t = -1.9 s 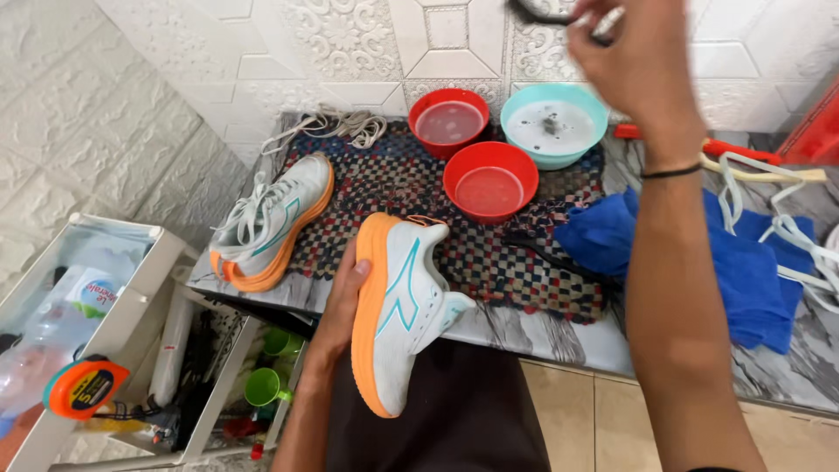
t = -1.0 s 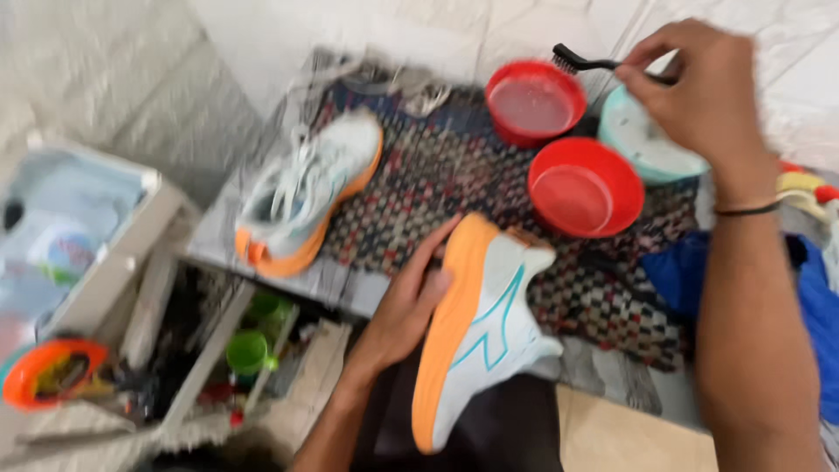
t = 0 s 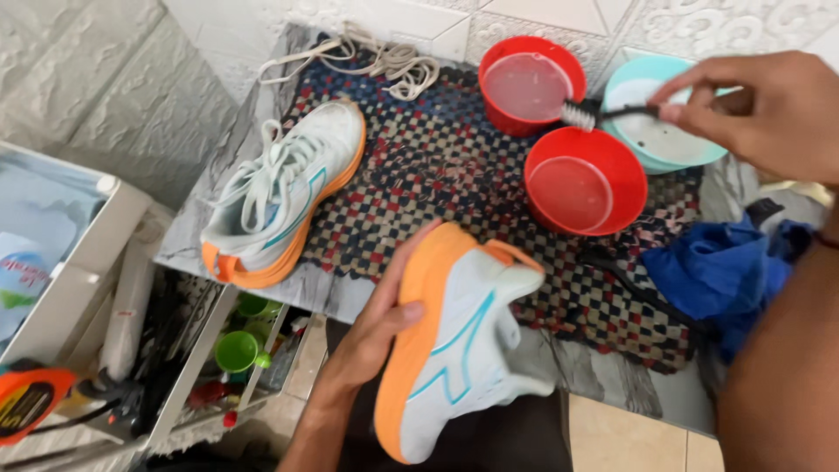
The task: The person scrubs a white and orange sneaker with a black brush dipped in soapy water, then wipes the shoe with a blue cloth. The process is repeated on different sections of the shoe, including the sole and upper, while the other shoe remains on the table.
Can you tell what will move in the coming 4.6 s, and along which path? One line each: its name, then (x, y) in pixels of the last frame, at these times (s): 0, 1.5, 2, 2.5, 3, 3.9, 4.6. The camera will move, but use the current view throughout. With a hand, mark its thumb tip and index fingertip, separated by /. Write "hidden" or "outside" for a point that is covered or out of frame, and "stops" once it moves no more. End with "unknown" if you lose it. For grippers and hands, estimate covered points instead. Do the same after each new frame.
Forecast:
white and orange sneaker without laces: (452, 338) (444, 369) (450, 357) (447, 355) (449, 361) (453, 344) (450, 355)
black scrubbing brush: (627, 113) (551, 283) (515, 250) (504, 255) (497, 280) (488, 233) (499, 259)
left hand: (424, 313)/(436, 232) (370, 339)/(425, 284) (383, 335)/(427, 282) (383, 334)/(424, 282) (388, 333)/(427, 282) (391, 332)/(428, 282) (388, 325)/(428, 278)
right hand: (661, 118)/(660, 116) (573, 242)/(582, 269) (487, 229)/(510, 262) (487, 256)/(465, 291) (447, 299)/(470, 298) (452, 235)/(467, 266) (464, 234)/(507, 280)

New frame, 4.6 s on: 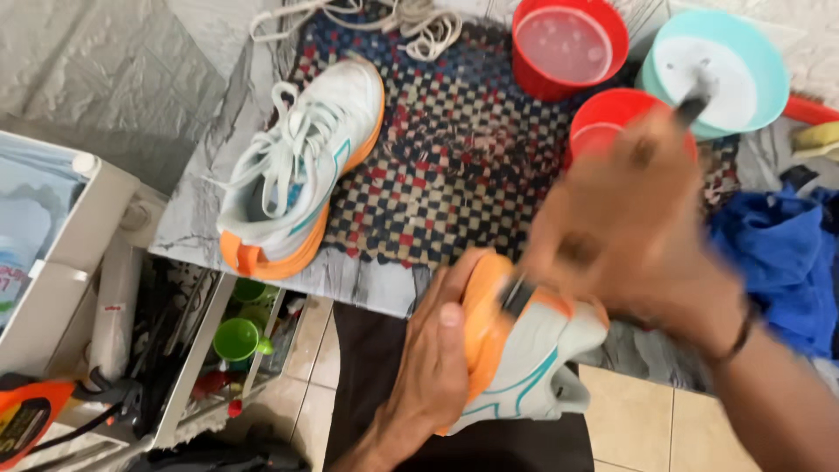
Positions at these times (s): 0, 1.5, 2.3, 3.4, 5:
black scrubbing brush: (579, 236) (584, 272) (592, 209) (564, 267) (602, 228)
left hand: (448, 314)/(478, 258) (456, 322)/(481, 260) (453, 318)/(479, 260) (457, 288)/(492, 236) (466, 282)/(502, 237)
right hand: (537, 209)/(587, 259) (544, 235)/(577, 278) (560, 215)/(576, 252) (524, 291)/(585, 248) (606, 214)/(614, 250)

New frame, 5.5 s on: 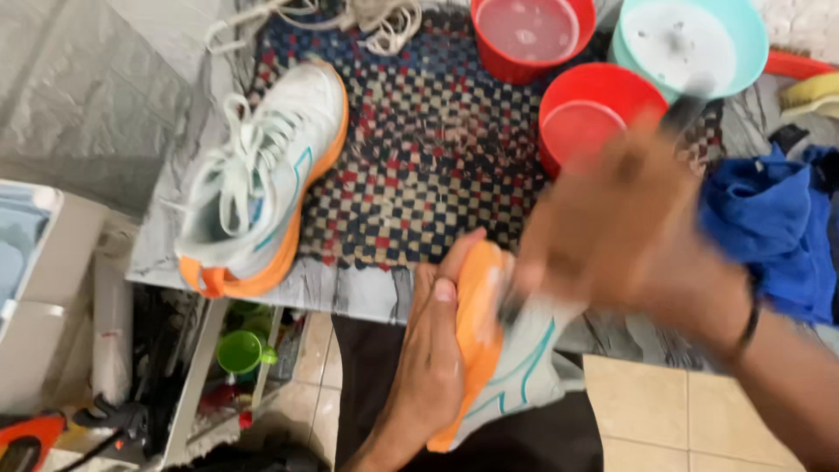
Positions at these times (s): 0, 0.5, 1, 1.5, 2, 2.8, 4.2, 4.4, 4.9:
white and orange sneaker without laces: (506, 349) (507, 345) (501, 356) (493, 371) (501, 347) (504, 349) (506, 355) (507, 349) (501, 352)
black scrubbing brush: (583, 223) (579, 227) (565, 255) (545, 280) (541, 245) (538, 213) (600, 234) (636, 199) outside
left hand: (435, 292)/(471, 239) (434, 293)/(473, 240) (430, 294)/(467, 240) (430, 294)/(466, 241) (433, 294)/(468, 240) (433, 335)/(461, 273) (429, 323)/(466, 264) (435, 310)/(467, 257) (455, 307)/(462, 254)
right hand: (545, 240)/(567, 274) (533, 240)/(561, 263) (540, 263)/(580, 244) (568, 224)/(577, 221) (512, 231)/(539, 269) (500, 221)/(535, 253) (538, 246)/(559, 284) (573, 222)/(583, 222) (750, 254)/(817, 163)

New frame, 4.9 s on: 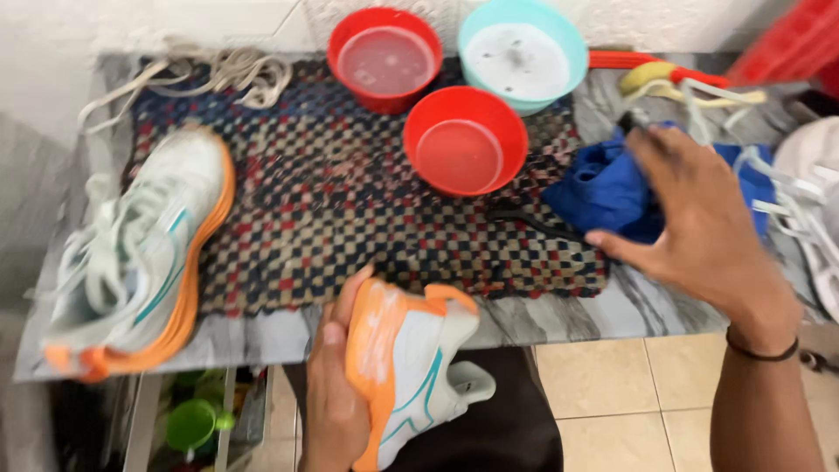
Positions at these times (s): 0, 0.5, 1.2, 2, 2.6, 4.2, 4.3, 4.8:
white and orange sneaker without laces: (404, 367) (399, 370) (373, 366) (375, 424) (401, 375) (292, 255) (285, 259) (287, 252)
black scrubbing brush: (655, 147) (621, 174) stops
crumpled blue cloth: (603, 190) (537, 290) (439, 305) (418, 303) (468, 270) (603, 258) stops
left hand: (347, 335)/(360, 281) (322, 334)/(362, 274) (332, 329)/(358, 270) (333, 345)/(365, 290) (329, 349)/(365, 284) (346, 352)/(307, 336) (359, 371)/(293, 333) (181, 269)/(186, 202)
right hand: (603, 232)/(633, 147) (555, 270)/(556, 251) (418, 419)/(395, 369) (380, 389)/(366, 340) (467, 286)/(487, 266) (622, 306)/(655, 254) (595, 275)/(600, 249) (561, 231)/(563, 199)

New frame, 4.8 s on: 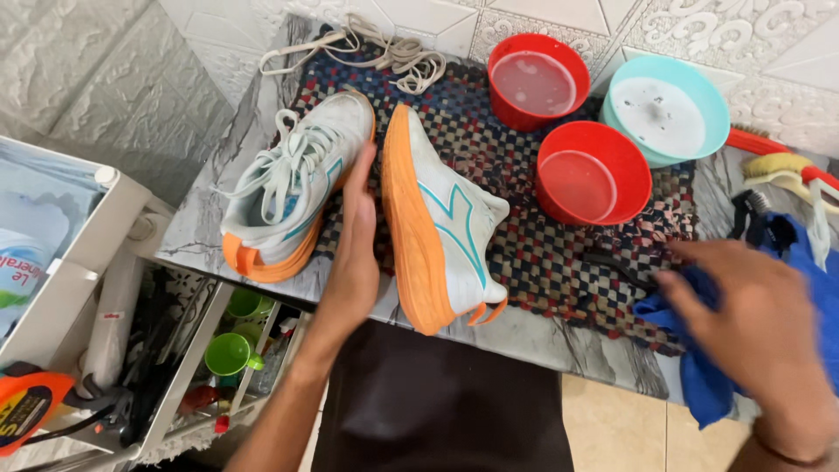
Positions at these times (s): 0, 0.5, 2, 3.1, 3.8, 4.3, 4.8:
white and orange sneaker without laces: (439, 223) (438, 228) (459, 239) (460, 240) (456, 239) (458, 245) (466, 255)
black scrubbing brush: (755, 223) (755, 223) (723, 107) (755, 64) (741, 95) (634, 52) (604, 57)
left hand: (365, 208)/(368, 157) (375, 92)/(435, 106) (435, 89)/(471, 141) (437, 90)/(474, 140) (436, 90)/(471, 141) (432, 96)/(472, 143) (453, 100)/(493, 152)
right hand: (667, 285)/(676, 256) (737, 356)/(777, 303) (734, 104)/(728, 126) (770, 81)/(779, 80) (797, 96)/(808, 80) (660, 69)/(658, 60) (609, 76)/(615, 65)

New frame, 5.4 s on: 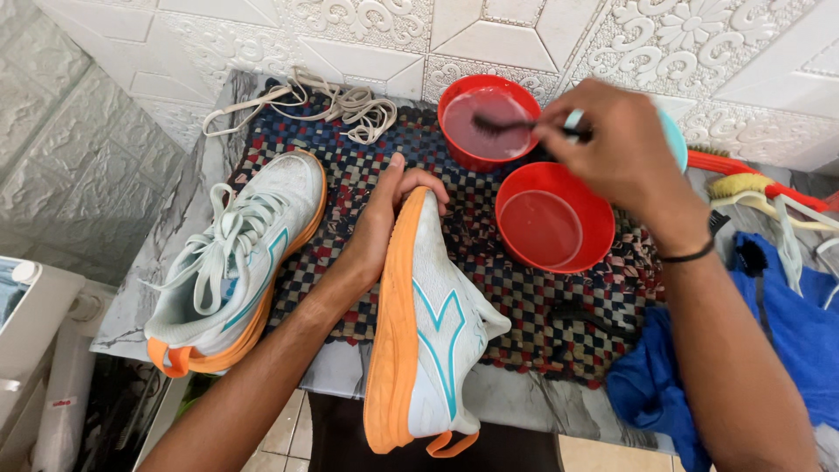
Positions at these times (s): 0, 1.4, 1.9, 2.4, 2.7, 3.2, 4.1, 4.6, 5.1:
white and orange sneaker without laces: (425, 325) (420, 356) (409, 438) outside outside outside (435, 471) (439, 468) (449, 457)
black scrubbing brush: (531, 126) (598, 218) (604, 197) (605, 208) (582, 241) (488, 352) (507, 310) (501, 316) (481, 308)
left hand: (398, 164)/(447, 212) (416, 182)/(457, 246) (370, 259)/(433, 336) (401, 334)/(452, 393) (423, 368)/(464, 395) (429, 358)/(445, 388) (428, 351)/(437, 383) (433, 348)/(429, 379) (447, 313)/(437, 341)
right hand: (539, 137)/(543, 125) (627, 245)/(611, 215) (646, 227)/(619, 201) (643, 248)/(622, 224) (624, 254)/(584, 257) (459, 318)/(486, 356) (476, 319)/(499, 338) (483, 269)/(482, 349) (450, 303)/(483, 346)

